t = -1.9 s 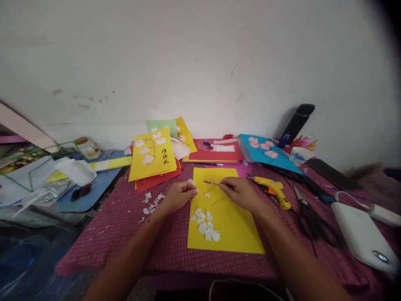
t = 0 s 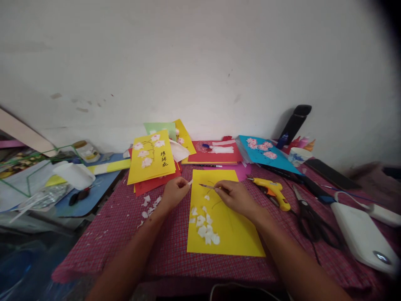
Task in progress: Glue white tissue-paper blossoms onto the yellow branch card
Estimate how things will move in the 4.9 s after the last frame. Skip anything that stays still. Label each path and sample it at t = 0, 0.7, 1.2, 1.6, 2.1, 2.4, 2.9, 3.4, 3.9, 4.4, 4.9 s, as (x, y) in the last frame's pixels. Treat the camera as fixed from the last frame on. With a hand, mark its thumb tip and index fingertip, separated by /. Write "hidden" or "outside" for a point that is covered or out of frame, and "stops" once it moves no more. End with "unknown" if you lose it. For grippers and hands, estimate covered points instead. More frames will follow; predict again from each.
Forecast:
thin wooden stick: (211, 187) (208, 191) (207, 192) (207, 192) (209, 193) (209, 194) (209, 193) (209, 192) (209, 193) (210, 195) (209, 197)
white tissue-paper petal: (190, 182) (196, 188) (197, 189) (197, 189) (197, 191) (197, 192) (197, 192) (197, 190) (197, 191) (200, 194) (201, 197)
left hand: (190, 185)/(188, 188) (195, 192)/(195, 186) (197, 190)/(195, 186) (197, 189)/(194, 186) (198, 190)/(197, 187) (199, 191)/(198, 187) (199, 191)/(199, 187) (198, 191)/(200, 186) (198, 192)/(201, 188) (199, 193)/(202, 191) (198, 194)/(203, 193)
right hand: (217, 189)/(215, 192) (215, 193)/(211, 194) (214, 193)/(210, 194) (214, 194)/(210, 195) (215, 198)/(210, 193) (214, 196)/(211, 195) (213, 195)/(211, 194) (214, 194)/(211, 193) (213, 196)/(210, 195) (213, 198)/(210, 196) (212, 197)/(211, 199)

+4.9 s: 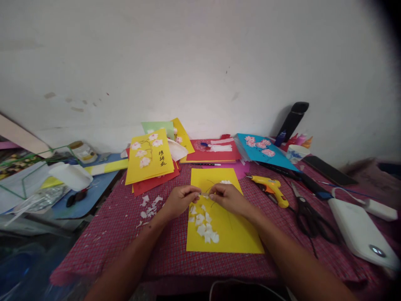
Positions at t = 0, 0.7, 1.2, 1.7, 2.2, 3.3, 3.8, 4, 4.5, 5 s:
yellow hot glue gun: (271, 186) (271, 186) (271, 186) (271, 186) (271, 186) hidden (220, 174) (216, 175) stops
thin wooden stick: (208, 196) (206, 193) (210, 182) (227, 166) (240, 163) (245, 209) stops
left hand: (197, 194)/(201, 192) (198, 192)/(200, 193) (195, 188)/(195, 189) (195, 189)/(195, 189) (193, 191)/(197, 191) (195, 198)/(198, 202) stops
right hand: (211, 196)/(210, 198) (211, 193)/(209, 197) (217, 184)/(217, 191) (230, 172)/(227, 174) (247, 174)/(242, 177) unknown

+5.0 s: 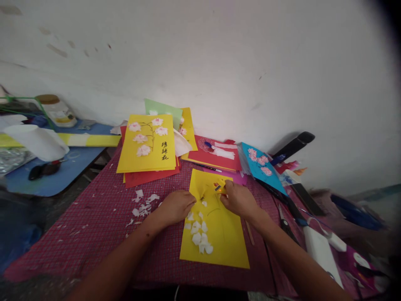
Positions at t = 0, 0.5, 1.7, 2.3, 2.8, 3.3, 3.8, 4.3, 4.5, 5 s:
yellow hot glue gun: (219, 188) (220, 187) (224, 189) (220, 188) (219, 188) (222, 188) (225, 190) (228, 199) (229, 205) (242, 213)
right hand: (225, 194)/(226, 190) (227, 194)/(228, 191) (233, 197)/(233, 195) (227, 195)/(228, 192) (227, 195)/(228, 193) (230, 195)/(231, 193) (233, 198)/(233, 196) (236, 210)/(237, 208) (237, 212)/(234, 210) (242, 223)/(245, 224)

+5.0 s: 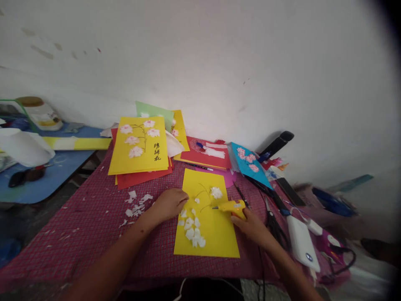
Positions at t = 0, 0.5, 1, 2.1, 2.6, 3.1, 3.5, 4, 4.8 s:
left hand: (188, 200)/(188, 203) (192, 200)/(194, 200) (194, 200)/(196, 193) (188, 202)/(189, 204) (189, 201)/(190, 204) (189, 201)/(189, 204) (188, 202)/(189, 204) (185, 199)/(191, 198) (188, 205)/(193, 205)
right hand: (233, 217)/(235, 217) (234, 208)/(233, 206) (195, 199)/(194, 202) (204, 195)/(200, 195) (208, 197)/(204, 196) (208, 196)/(203, 193) (204, 198)/(201, 200) (201, 208)/(197, 207) (199, 207)/(198, 210)

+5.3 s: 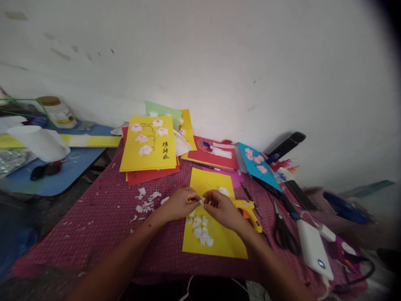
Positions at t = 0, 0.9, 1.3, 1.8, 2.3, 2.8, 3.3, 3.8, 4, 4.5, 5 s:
white tissue-paper petal: (202, 202) (204, 192) stops
left hand: (198, 202)/(200, 204) (196, 204)/(199, 205) (197, 204)/(199, 205) (197, 204)/(199, 205) (191, 201)/(198, 200) (192, 213)/(197, 209) (195, 205)/(197, 208) (202, 197)/(200, 198) (201, 197)/(200, 199) (204, 202)/(204, 196) (199, 199)/(199, 200)
right hand: (206, 204)/(203, 201) (206, 190)/(205, 194) (207, 192)/(205, 195) (208, 193)/(201, 195) (210, 190)/(203, 189) unknown

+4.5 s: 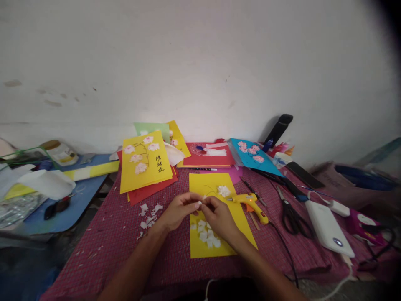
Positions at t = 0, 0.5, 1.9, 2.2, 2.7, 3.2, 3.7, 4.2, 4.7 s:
white tissue-paper petal: hidden (209, 224) (209, 224) (209, 224) (209, 224) (209, 224) (209, 224) (212, 213) (209, 206)
left hand: (200, 205)/(201, 199) (198, 203)/(198, 204) (202, 202)/(205, 203) (197, 202)/(200, 199) (201, 201)/(201, 204) (195, 199)/(200, 196) (194, 205)/(203, 202) (194, 202)/(202, 199) (208, 213)/(209, 209)
right hand: (202, 205)/(202, 209) (211, 209)/(208, 209) (229, 222)/(226, 224) (229, 223)/(226, 225) (229, 222)/(226, 225) (229, 223)/(226, 225) (220, 225)/(216, 221) (216, 212)/(216, 217) (212, 207)/(213, 212)

